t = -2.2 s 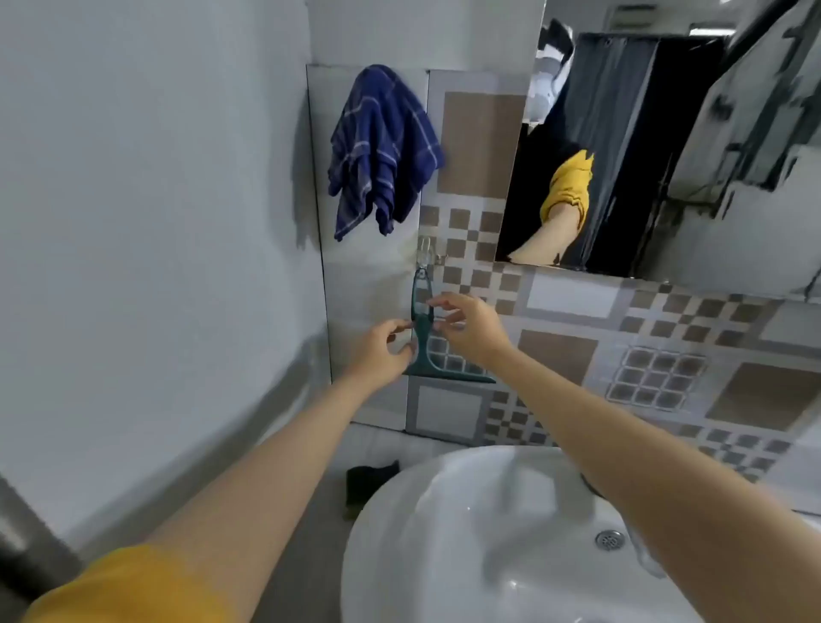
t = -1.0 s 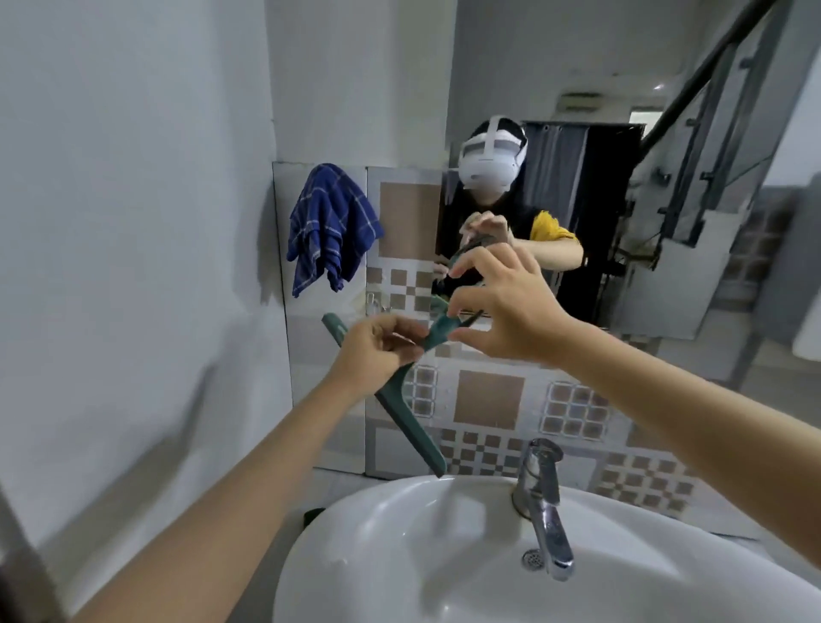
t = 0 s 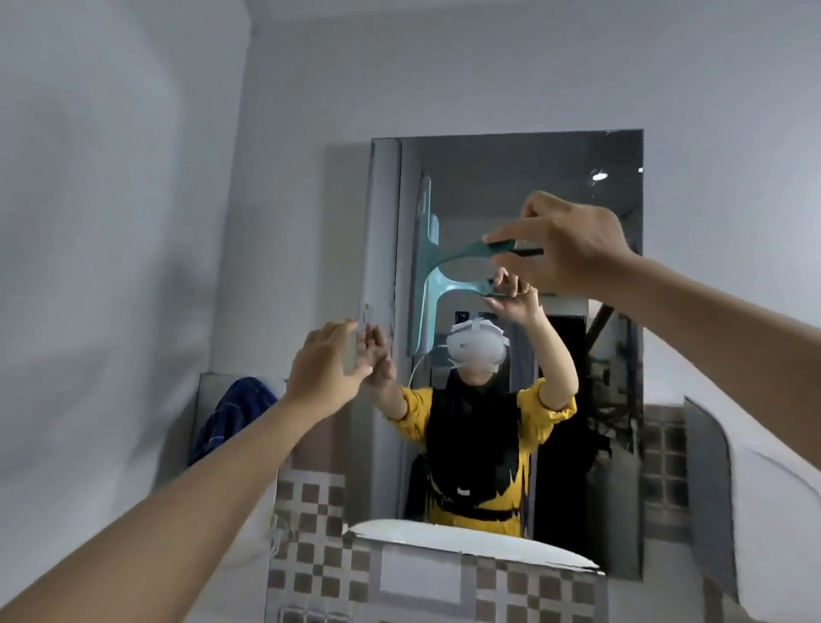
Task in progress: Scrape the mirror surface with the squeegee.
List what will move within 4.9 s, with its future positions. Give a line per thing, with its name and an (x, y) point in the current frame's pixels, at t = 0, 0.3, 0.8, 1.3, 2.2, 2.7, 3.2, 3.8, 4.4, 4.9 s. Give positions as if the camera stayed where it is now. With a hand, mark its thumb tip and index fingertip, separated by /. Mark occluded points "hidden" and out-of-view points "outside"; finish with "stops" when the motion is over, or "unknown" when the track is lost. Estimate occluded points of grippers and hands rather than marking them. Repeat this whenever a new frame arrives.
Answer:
teal squeegee: (443, 254) (397, 194) (397, 192) (460, 196) (592, 194) (606, 201) (565, 217) (455, 268) (391, 283) (418, 294)
left hand: (369, 369)/(355, 322) (360, 371)/(354, 316) (360, 373)/(358, 312) (355, 371)/(358, 315) (353, 375)/(359, 316) (353, 376)/(356, 323) (352, 374)/(357, 319) (356, 374)/(356, 317) (360, 377)/(355, 323) (363, 421)/(351, 349)
right hand: (492, 255)/(485, 236) (434, 186)/(428, 174) (426, 182)/(422, 172) (501, 194)/(496, 182) (639, 199)/(638, 189) (643, 218)/(650, 212) (573, 240)/(588, 238) (450, 279)/(460, 289) (382, 302)/(398, 307) (428, 332)/(447, 319)

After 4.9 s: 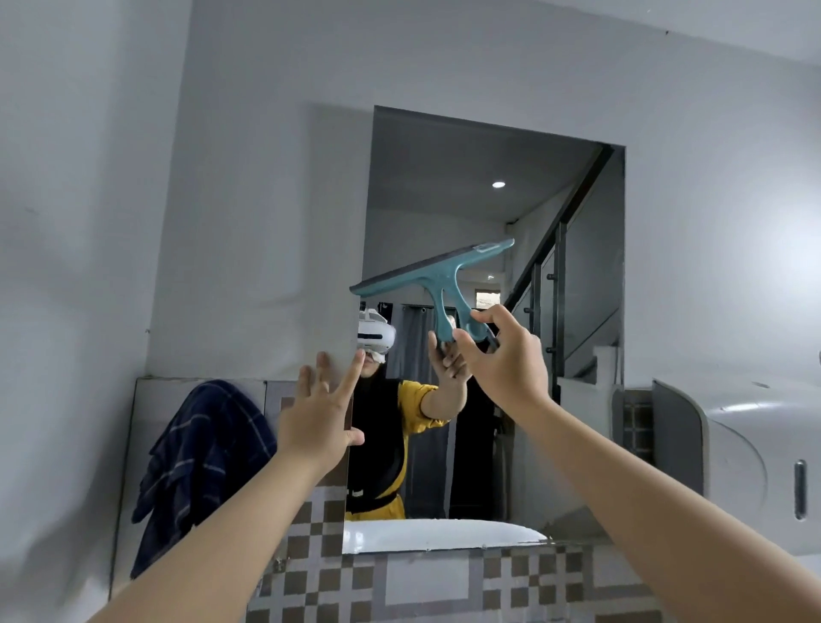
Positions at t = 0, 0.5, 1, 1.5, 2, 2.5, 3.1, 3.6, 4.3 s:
teal squeegee: (449, 285) (503, 296) (555, 310) (611, 332) (593, 355) (537, 363) (412, 382) (442, 387) (545, 412)
left hand: (366, 426)/(360, 345) (362, 424)/(362, 346) (358, 428)/(348, 353) (359, 428)/(350, 352) (361, 427)/(357, 349) (362, 438)/(358, 367) (356, 489)/(345, 403) (347, 502)/(344, 424) (346, 501)/(344, 427)
right hand: (460, 327)/(475, 314) (530, 336)/(537, 317) (589, 351)/(592, 331) (629, 379)/(640, 369) (592, 380)/(606, 382) (533, 374)/(545, 383) (393, 404)/(408, 412) (453, 436)/(472, 419) (578, 465)/(585, 443)

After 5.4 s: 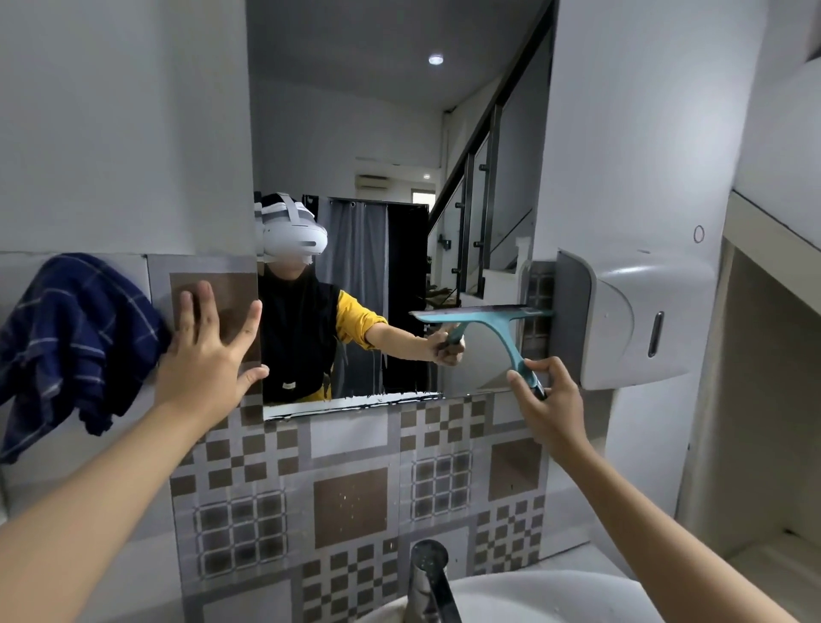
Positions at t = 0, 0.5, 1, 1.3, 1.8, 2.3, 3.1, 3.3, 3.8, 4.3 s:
teal squeegee: (503, 331) (491, 365) (464, 379) (437, 373) (373, 380) (306, 381) (331, 407) (343, 413) (359, 417) (390, 426)
left hand: (259, 375)/(249, 305) (261, 372)/(251, 304) (263, 373)/(252, 305) (264, 370)/(252, 302) (262, 376)/(254, 306) (206, 399)/(234, 326) (215, 425)/(211, 338) (220, 428)/(210, 339) stops
right hand: (509, 374)/(522, 370) (492, 400)/(502, 405) (462, 408)/(469, 414) (434, 402)/(438, 412) (352, 390)/(359, 405) (276, 392)/(290, 405) (324, 471)/(338, 459) (351, 480)/(368, 460) (375, 481)/(388, 453) (414, 490)/(424, 462)

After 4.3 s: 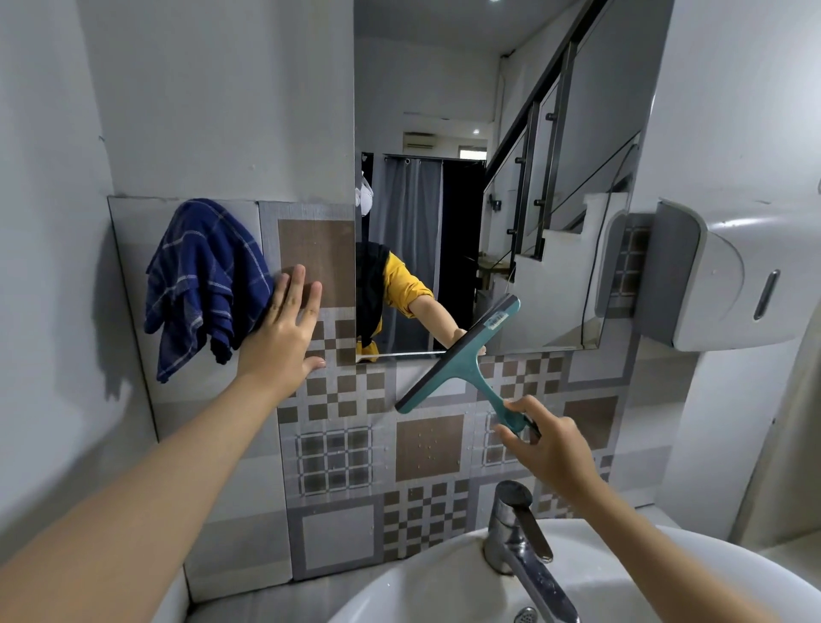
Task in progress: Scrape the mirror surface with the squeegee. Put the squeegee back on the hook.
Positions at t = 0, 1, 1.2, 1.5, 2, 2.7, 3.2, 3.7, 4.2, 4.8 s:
teal squeegee: (473, 375) (566, 391) (573, 395) (575, 410) (559, 392) (419, 380) (315, 422) (301, 465) (291, 486) (288, 475)
left hand: (320, 366)/(311, 284) (320, 366)/(311, 285) (319, 367)/(310, 286) (318, 366)/(310, 286) (319, 366)/(310, 285) (443, 394)/(457, 395) (317, 436)/(354, 425) (308, 468)/(322, 417) (297, 489)/(289, 447) (276, 465)/(261, 442)
right hand: (497, 435)/(507, 410) (599, 449)/(603, 426) (604, 447)/(610, 427) (601, 460)/(607, 445) (582, 453)/(593, 435) (478, 438)/(474, 398) (398, 422)/(401, 356) (345, 364)/(359, 329) (294, 408)/(299, 379) (276, 385)/(280, 365)

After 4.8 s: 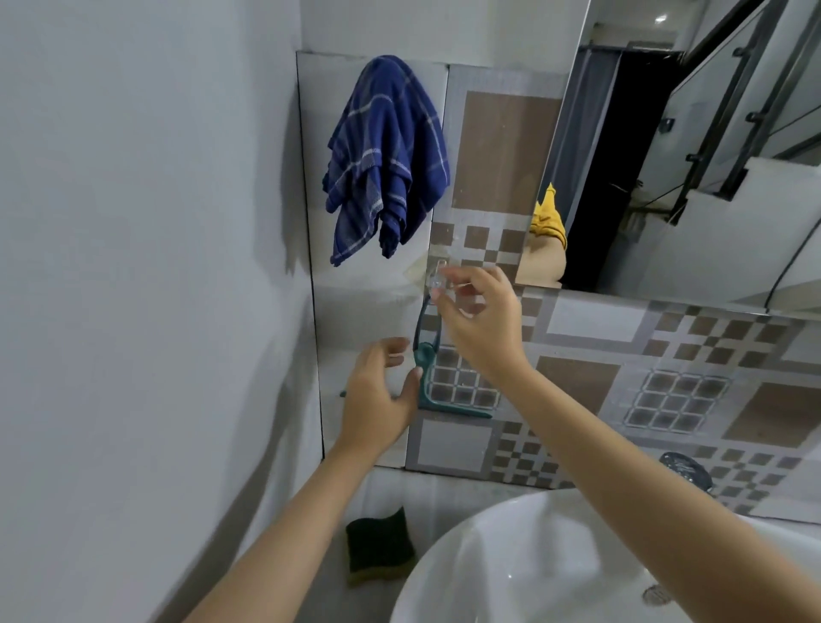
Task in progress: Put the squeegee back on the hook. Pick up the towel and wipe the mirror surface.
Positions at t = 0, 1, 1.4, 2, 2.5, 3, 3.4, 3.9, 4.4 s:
blue checked towel: (386, 154) (390, 126) (435, 147) outside outside outside outside outside outside
left hand: (422, 368)/(409, 342) outside (411, 26)/outside outside outside outside (638, 6)/outside (631, 15)/outside (626, 20)/outside
right hand: (434, 289)/(440, 268) (386, 74)/(380, 11) (456, 65)/outside outside outside outside outside outside outside

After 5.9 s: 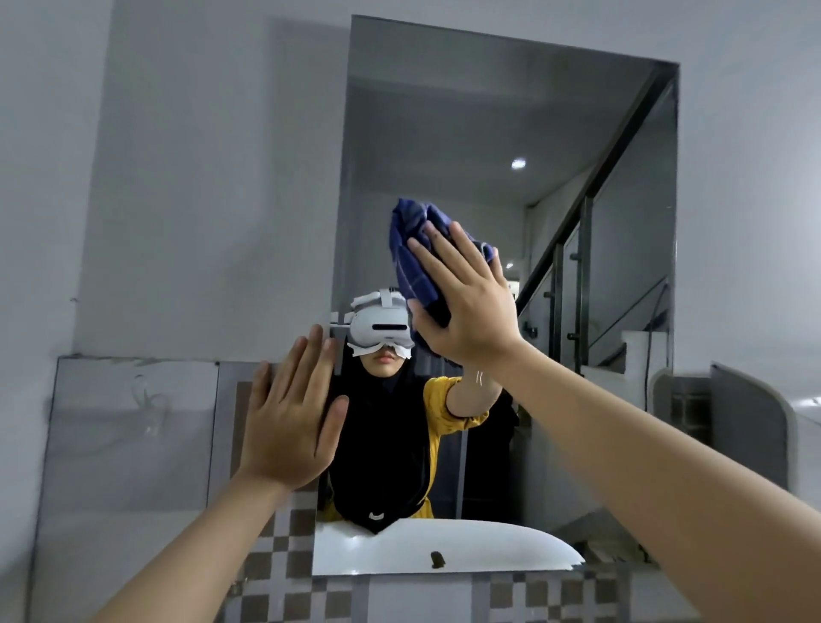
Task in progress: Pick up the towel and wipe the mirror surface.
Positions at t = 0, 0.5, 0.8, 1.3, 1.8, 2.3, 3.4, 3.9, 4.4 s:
blue checked towel: (430, 257) (620, 277) (624, 314) (412, 286) (380, 353) (602, 363) (347, 391) (465, 435) (635, 476)
left hand: (341, 394)/(328, 342) (340, 400)/(325, 345) (338, 430)/(325, 376) (329, 450)/(321, 401) (325, 469)/(320, 410) (329, 468)/(319, 413) (313, 533)/(308, 478) stops
right hand: (413, 295)/(416, 241) (602, 284)/(633, 240) (598, 314)/(644, 279) (370, 320)/(395, 268) (381, 402)/(364, 345) (585, 376)/(604, 333) (321, 435)/(335, 376) (456, 476)/(451, 427) (616, 494)/(651, 449)

